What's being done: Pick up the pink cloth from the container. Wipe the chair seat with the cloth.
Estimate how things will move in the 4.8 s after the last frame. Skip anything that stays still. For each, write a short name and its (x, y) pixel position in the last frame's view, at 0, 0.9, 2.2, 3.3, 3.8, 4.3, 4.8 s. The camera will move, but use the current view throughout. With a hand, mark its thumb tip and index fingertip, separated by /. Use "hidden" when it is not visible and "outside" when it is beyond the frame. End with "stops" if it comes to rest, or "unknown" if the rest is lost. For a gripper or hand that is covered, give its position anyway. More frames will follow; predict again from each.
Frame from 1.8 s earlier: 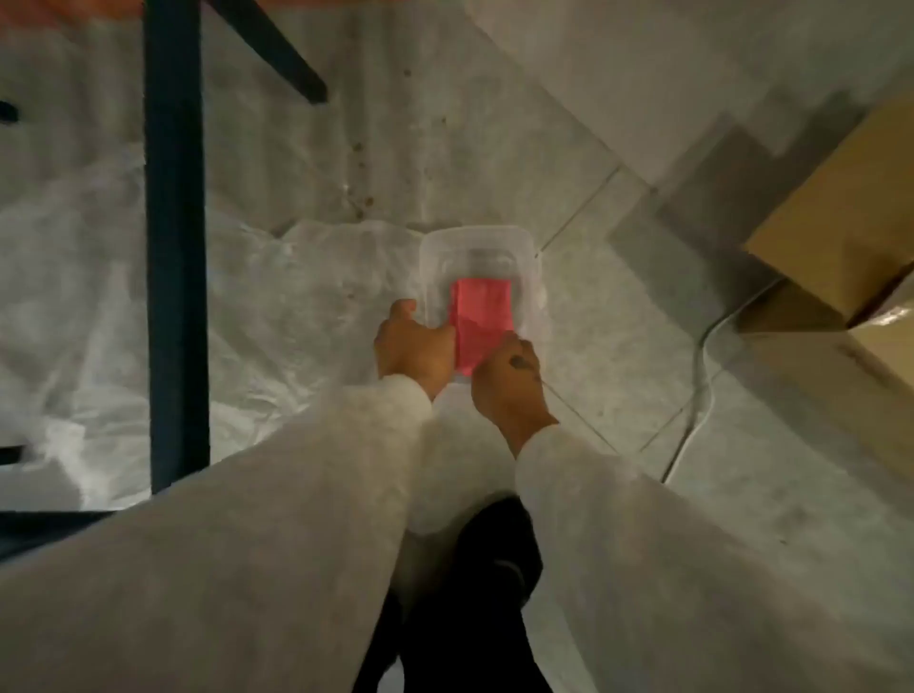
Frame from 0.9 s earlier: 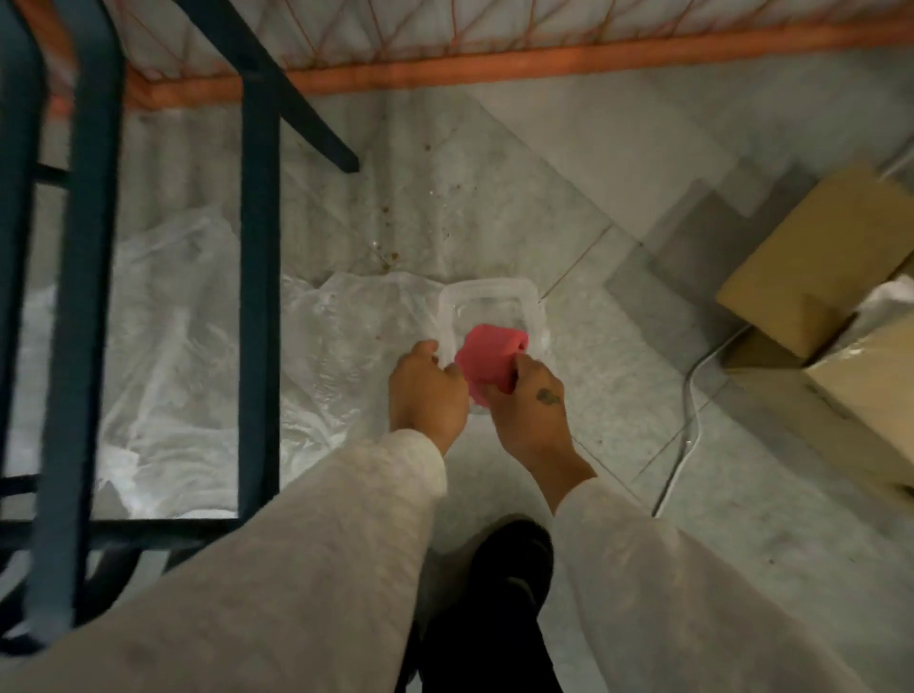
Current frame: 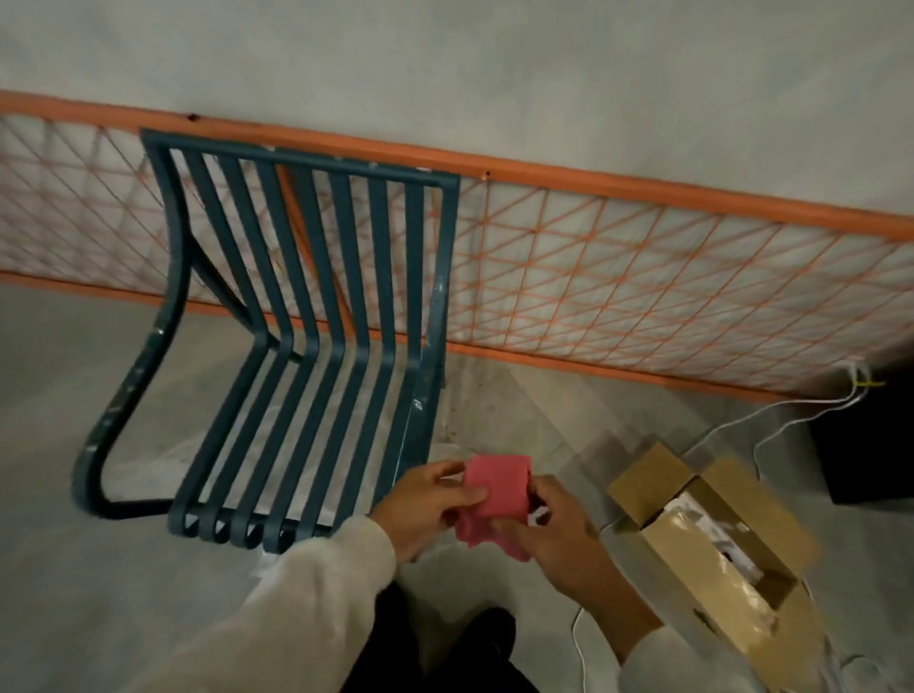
pink cloth: (496, 497) (428, 481) (396, 500) (374, 525) (400, 546) (408, 465) (405, 449)
left hand: (488, 498)/(486, 476) (430, 464)/(429, 456) (395, 553)/(380, 528) (393, 559)/(384, 547) (394, 541)/(385, 525) (402, 524)/(384, 500) (401, 529)/(384, 501)
right hand: (493, 524)/(506, 494) (398, 509)/(418, 464) (432, 512)/(399, 495) (381, 512)/(363, 517) (434, 556)/(402, 555) (414, 472)/(400, 448) (414, 455)/(393, 440)

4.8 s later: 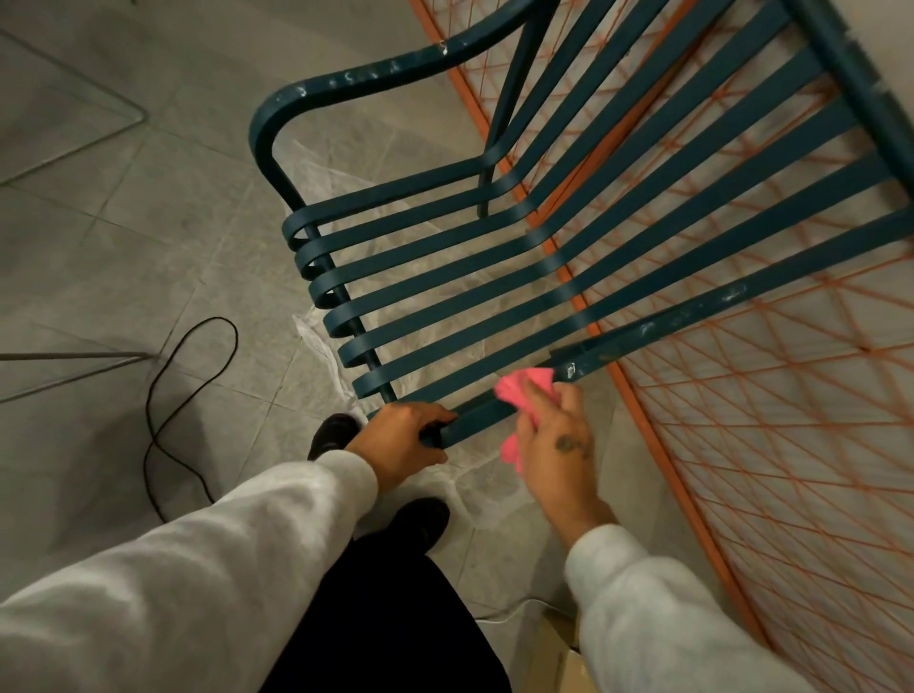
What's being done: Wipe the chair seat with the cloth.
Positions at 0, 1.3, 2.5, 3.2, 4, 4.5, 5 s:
pink cloth: (524, 396) (509, 431) (549, 391) (578, 458) (710, 337) (654, 362) (671, 315)
left hand: (445, 451)/(455, 411) (486, 434)/(494, 406) (522, 411)/(526, 392) (517, 405)/(534, 382) (583, 344)/(603, 347) (597, 338)/(615, 345) (586, 342)/(607, 345)
right hand: (525, 410)/(522, 376) (514, 454)/(509, 414) (542, 414)/(552, 367) (585, 425)/(592, 411) (741, 323)/(738, 309) (678, 341)/(676, 332) (669, 325)/(677, 299)

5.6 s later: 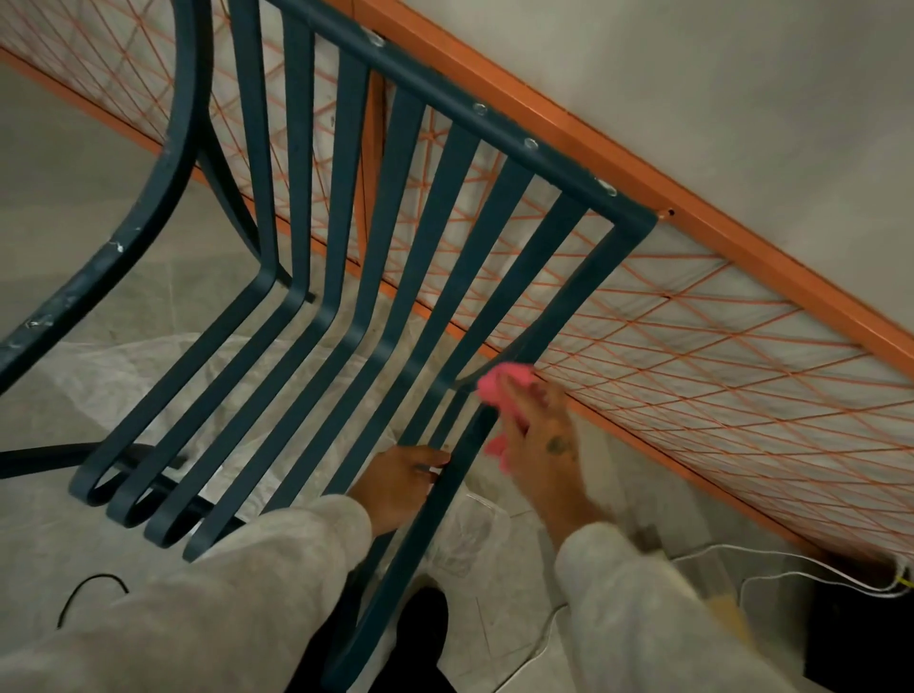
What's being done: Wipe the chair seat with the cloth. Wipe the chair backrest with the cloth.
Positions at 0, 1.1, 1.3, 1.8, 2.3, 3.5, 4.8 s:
pink cloth: (504, 391) (466, 378) (502, 346) (432, 470) (392, 544) (508, 439) (659, 253)
left hand: (429, 475)/(453, 460) (404, 501)/(433, 490) (399, 507)/(430, 494) (359, 560)/(380, 555) (365, 588)/(379, 578) (445, 455)/(467, 431) (295, 131)/(329, 61)
right hand: (501, 407)/(479, 385) (476, 396)/(462, 373) (523, 382)/(510, 338) (453, 479)/(432, 462) (409, 575)/(379, 538) (518, 415)/(517, 396) (675, 198)/(729, 76)

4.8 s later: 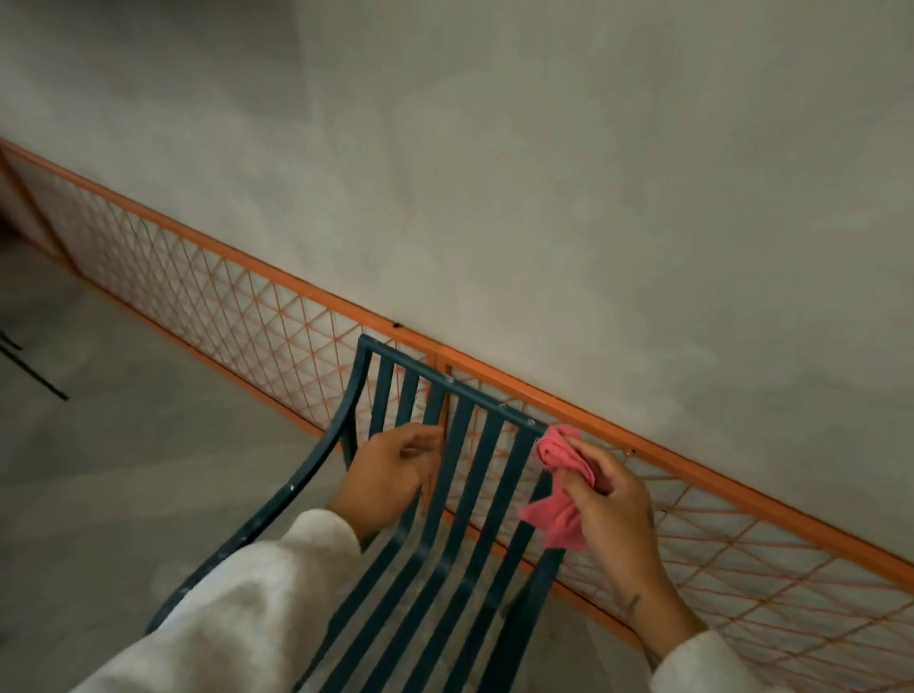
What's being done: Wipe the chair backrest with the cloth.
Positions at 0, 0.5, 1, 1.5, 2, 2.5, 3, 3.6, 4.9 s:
pink cloth: (558, 486) (457, 456) (454, 521) (588, 474) (574, 493) (566, 434) (553, 431) (508, 407) (492, 411)
left hand: (436, 452)/(446, 430) (355, 388)/(376, 367) (366, 414)/(389, 395) (470, 407)/(491, 388) (467, 396)/(483, 382) (469, 390)/(482, 377) (470, 391)/(482, 379) (470, 391)/(480, 380) (470, 390)/(479, 372)
right hand: (561, 466)/(564, 431) (467, 437)/(480, 401) (468, 504)/(477, 483) (597, 465)/(615, 451) (577, 495)/(584, 478) (562, 437)/(576, 422) (548, 441)/(562, 421) (503, 417)/(506, 401) (494, 440)/(495, 412)

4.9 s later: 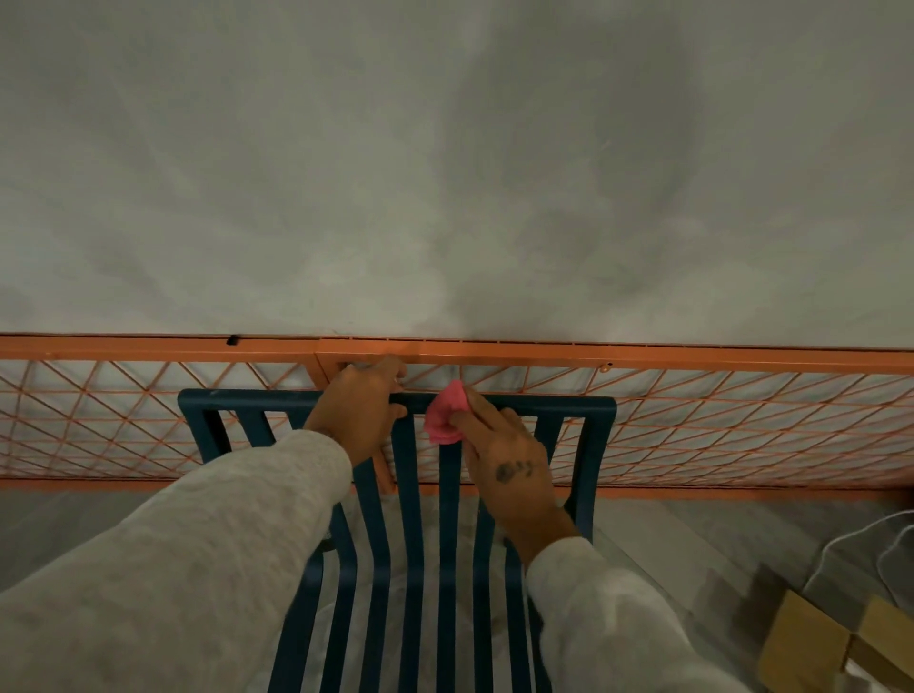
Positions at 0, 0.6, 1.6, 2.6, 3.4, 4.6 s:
pink cloth: (447, 414) (584, 402) (378, 409) (334, 419) (176, 408) (395, 418)
left hand: (404, 404)/(404, 372) (396, 404)/(408, 379) (240, 402)/(252, 356) (231, 401)/(244, 351) (142, 439)/(151, 388) (156, 415)/(170, 381)
right hand: (468, 451)/(452, 416) (587, 404)/(586, 382) (377, 395)/(387, 369) (365, 454)/(336, 424) (183, 391)/(178, 370) (411, 457)/(394, 422)

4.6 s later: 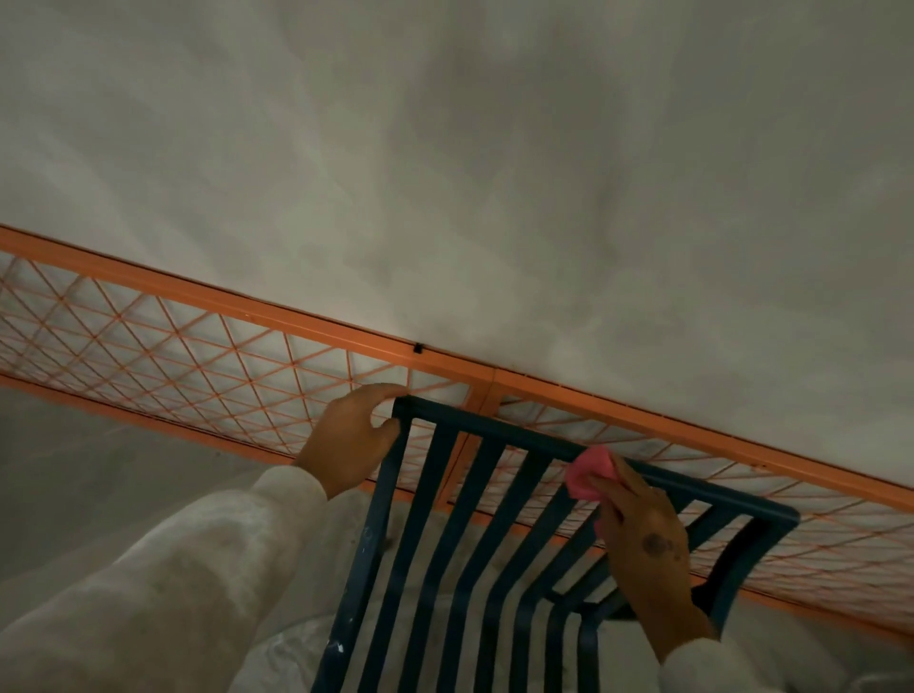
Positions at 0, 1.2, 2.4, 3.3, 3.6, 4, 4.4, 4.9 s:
pink cloth: (590, 474) (455, 457) (415, 411) (392, 474) (400, 489) (401, 502) (402, 487) (399, 490)
left hand: (395, 418)/(407, 387) (397, 436)/(441, 402) (354, 451)/(373, 391) (347, 474)/(385, 435) (350, 478)/(391, 434) (350, 480)/(394, 438) (355, 481)/(393, 436) (354, 488)/(397, 438)
right hand: (600, 517)/(592, 478) (456, 464)/(465, 437) (416, 424)/(417, 382) (413, 441)/(409, 422) (419, 449)/(405, 439) (408, 464)/(403, 443) (413, 454)/(411, 433) (406, 459)/(409, 435)

